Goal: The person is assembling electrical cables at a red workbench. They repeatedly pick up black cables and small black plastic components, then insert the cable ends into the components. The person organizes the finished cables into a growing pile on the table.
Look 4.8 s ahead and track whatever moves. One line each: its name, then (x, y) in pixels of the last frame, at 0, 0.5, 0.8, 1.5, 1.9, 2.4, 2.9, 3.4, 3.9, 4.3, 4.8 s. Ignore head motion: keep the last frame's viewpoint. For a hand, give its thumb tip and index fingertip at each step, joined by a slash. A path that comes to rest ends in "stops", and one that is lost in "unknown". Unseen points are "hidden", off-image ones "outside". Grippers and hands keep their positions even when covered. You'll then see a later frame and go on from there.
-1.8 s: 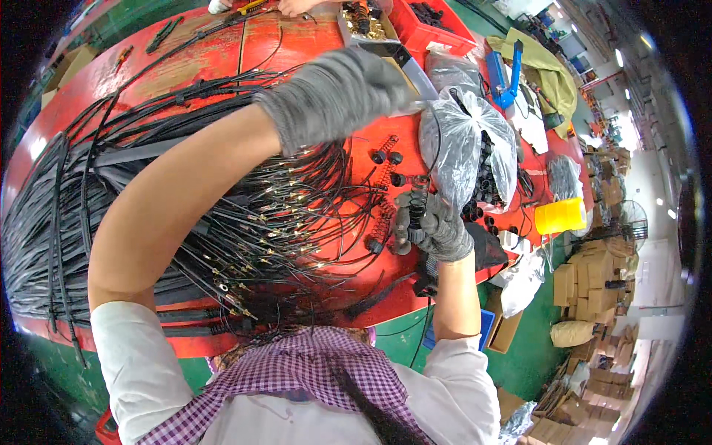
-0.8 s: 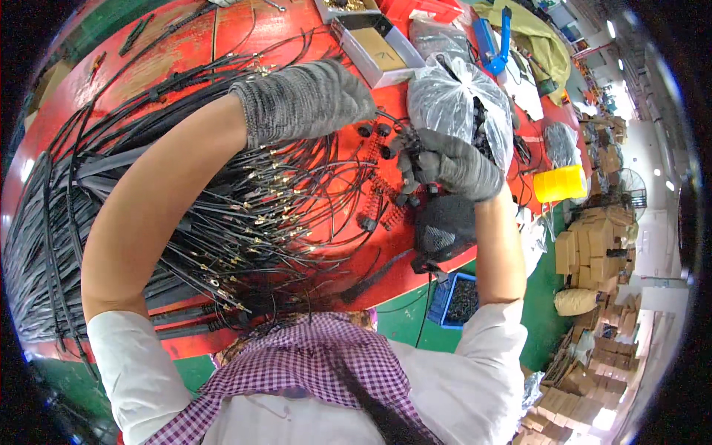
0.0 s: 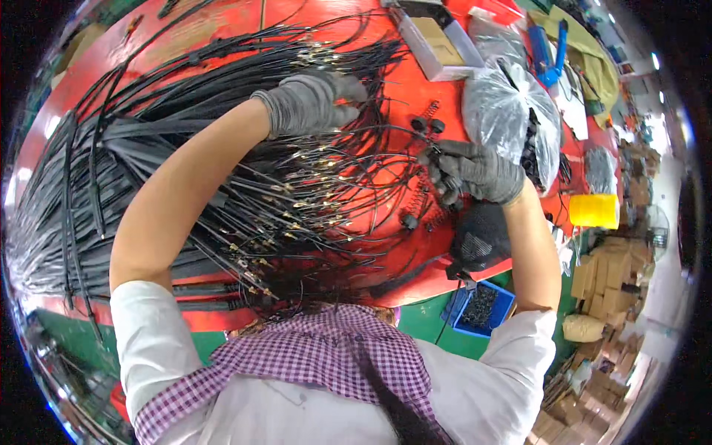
black spiral strain-relief connector: (435, 156) (426, 155) (409, 158) (352, 136) (349, 124) (302, 125) (302, 118) (297, 123) (291, 130) (273, 142) (261, 136)
black sleeved cable with metal terminals: (389, 128) (349, 143) (326, 126) (306, 133) (279, 124) (262, 127) (261, 123) (250, 131) (248, 134) (236, 142) (220, 141)
left hand: (356, 116)/(358, 98) (307, 151)/(310, 134) (318, 138)/(322, 127) (296, 146)/(309, 121) (260, 139)/(266, 118) (248, 145)/(248, 126) (250, 135)/(248, 121) (261, 130)/(260, 126) (258, 141)/(262, 120) (249, 147)/(256, 118) (240, 154)/(242, 126)
right hand: (447, 160)/(425, 157) (441, 169)/(421, 162) (413, 170)/(404, 156) (357, 147)/(351, 127) (350, 139)/(342, 116) (316, 137)/(309, 107) (320, 127)/(314, 103) (328, 133)/(310, 104) (318, 143)/(303, 116) (283, 158)/(290, 150) (275, 151)/(282, 135)

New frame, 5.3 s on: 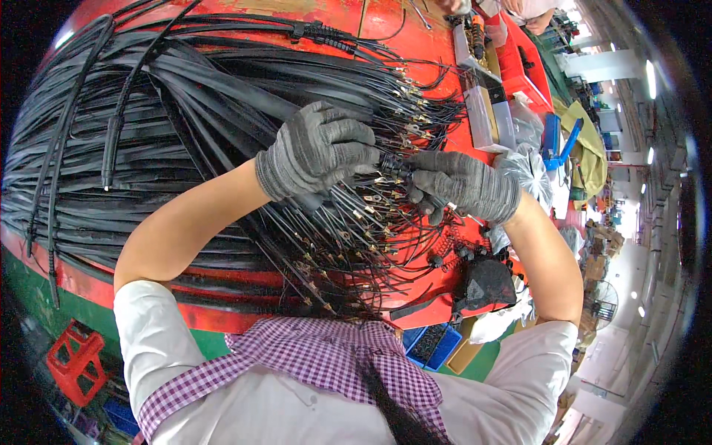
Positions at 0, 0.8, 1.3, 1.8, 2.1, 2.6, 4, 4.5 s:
black spiral strain-relief connector: (394, 166) (371, 182) (366, 173) (352, 167) (342, 158) (347, 159) hidden hidden
black sleeved cable with metal terminals: (339, 145) (328, 163) (314, 151) (308, 148) (299, 138) (306, 133) (354, 135) (346, 136)
left hand: (364, 169)/(374, 158) (346, 179)/(354, 154) (334, 165)/(347, 145) (312, 160)/(338, 136) (308, 150)/(333, 123) (307, 148)/(335, 123) (331, 142)/(335, 118) (367, 158)/(372, 141)
right hand: (418, 180)/(403, 169) (374, 180)/(372, 207) (381, 190)/(374, 165) (364, 174)/(353, 190) (348, 145)/(345, 175) (368, 183)/(369, 193) (386, 165)/(397, 155) (394, 168)/(400, 151)

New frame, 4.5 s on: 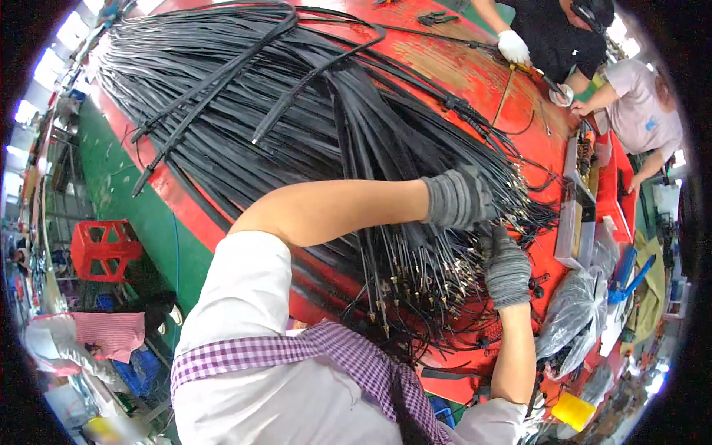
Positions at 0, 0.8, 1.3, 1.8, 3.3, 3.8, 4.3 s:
black spiral strain-relief connector: hidden (456, 191) (470, 197) (453, 196) hidden hidden hidden
black sleeved cable with metal terminals: (467, 200) (441, 170) (460, 180) (439, 175) (460, 169) (492, 174) (504, 180)
left hand: (471, 227)/(480, 214) (435, 242)/(449, 225) (452, 258)/(470, 245) (481, 240)/(481, 238) (510, 228)/(513, 221) (525, 223)/(526, 213) (533, 220)/(530, 213)
right hand: (488, 242)/(497, 231) (495, 261)/(501, 256) (525, 294)/(529, 288) (517, 343)/(523, 344) (530, 240)/(535, 230) (545, 250)/(539, 245) (546, 241)/(538, 246)

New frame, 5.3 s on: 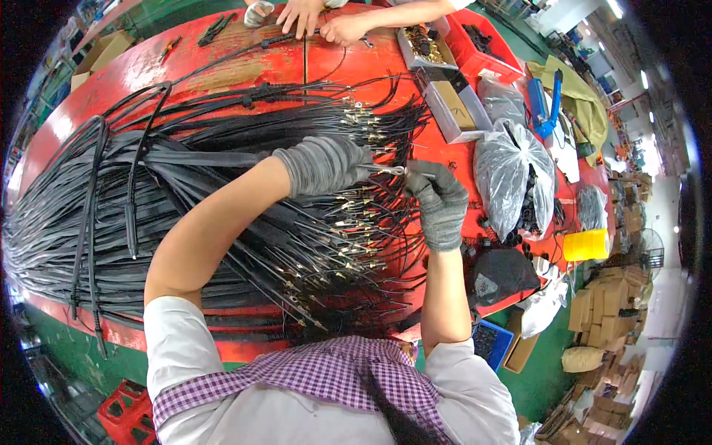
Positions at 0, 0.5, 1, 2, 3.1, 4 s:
black spiral strain-relief connector: hidden (282, 188) (275, 186) (262, 183) hidden hidden
black sleeved cable with metal terminals: (256, 161) (310, 197) (292, 180) (300, 186) (315, 191) (322, 186)
left hand: (361, 172)/(361, 165) (350, 205)/(354, 214) (358, 192)/(351, 193) (356, 190)/(351, 186) (356, 191)/(357, 187) (364, 182)/(358, 189)
right hand: (412, 176)/(412, 167) (400, 225)/(403, 214) (407, 212)/(407, 201) (400, 202)/(395, 192) (422, 205)/(388, 206) (449, 209)/(404, 208)

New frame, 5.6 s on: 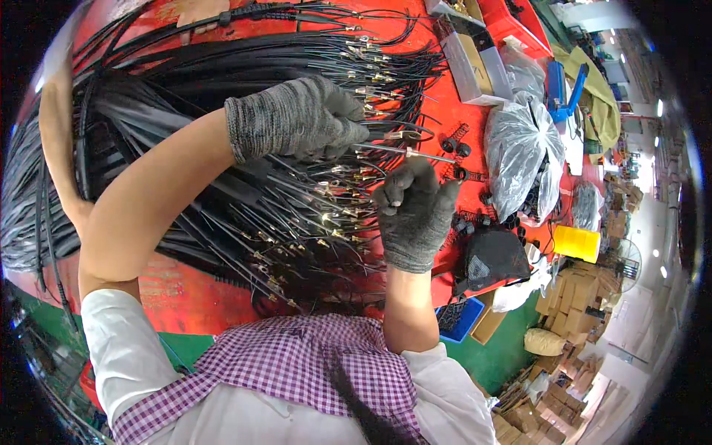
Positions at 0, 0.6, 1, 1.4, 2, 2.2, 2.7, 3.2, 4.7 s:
black sleeved cable with metal terminals: (309, 133) (315, 116) (315, 93) (321, 55) (327, 50) (325, 52) (323, 53) (321, 56) (328, 55)
left hand: (364, 142)/(355, 145) (364, 119)/(354, 119) (362, 95)/(351, 101) (371, 54)/(366, 62) (366, 50)/(353, 60) (366, 52)/(352, 61) (366, 52)/(356, 60) (365, 53)/(350, 64) (368, 54)/(367, 53)
right hand: (465, 188)/(411, 168) (415, 152)/(389, 134) (421, 130)/(398, 112) (411, 85)/(397, 71) (409, 79)/(399, 61) (409, 80)/(401, 64) (409, 83)/(404, 68) (416, 79)/(406, 75) (415, 90)/(388, 96)

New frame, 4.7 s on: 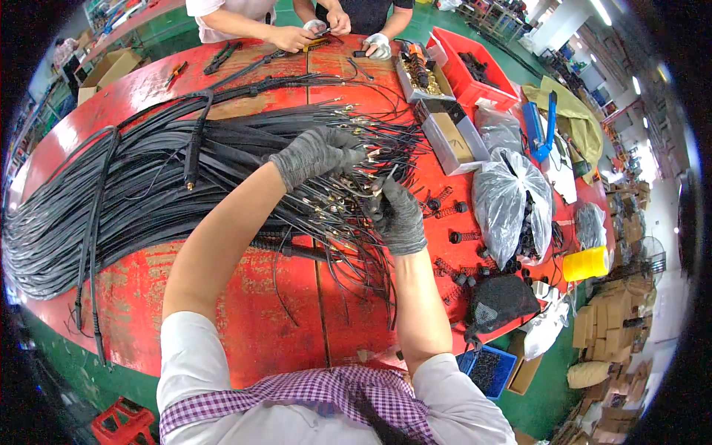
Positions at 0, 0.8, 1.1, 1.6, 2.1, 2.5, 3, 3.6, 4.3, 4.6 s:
black sleeved cable with metal terminals: (334, 165) (333, 177) (332, 180) (335, 173) (331, 165) (335, 167) (332, 170) (322, 179) stops
left hand: (361, 160)/(361, 158) (359, 173)/(366, 163) (360, 173)/(368, 162) (367, 170)/(379, 158) (365, 162)/(382, 154) (365, 163)/(381, 157) (360, 163)/(379, 161) (342, 172)/(377, 168) (352, 182)/(369, 155) (356, 185)/(367, 164)
right hand: (394, 181)/(378, 189) (376, 180)/(384, 171) (376, 180)/(385, 174) (379, 173)/(379, 175) (380, 170)/(367, 177) (383, 172)/(369, 183) (379, 176)/(367, 186) (374, 183)/(367, 183) (370, 171)/(380, 170) (367, 178)/(376, 172)

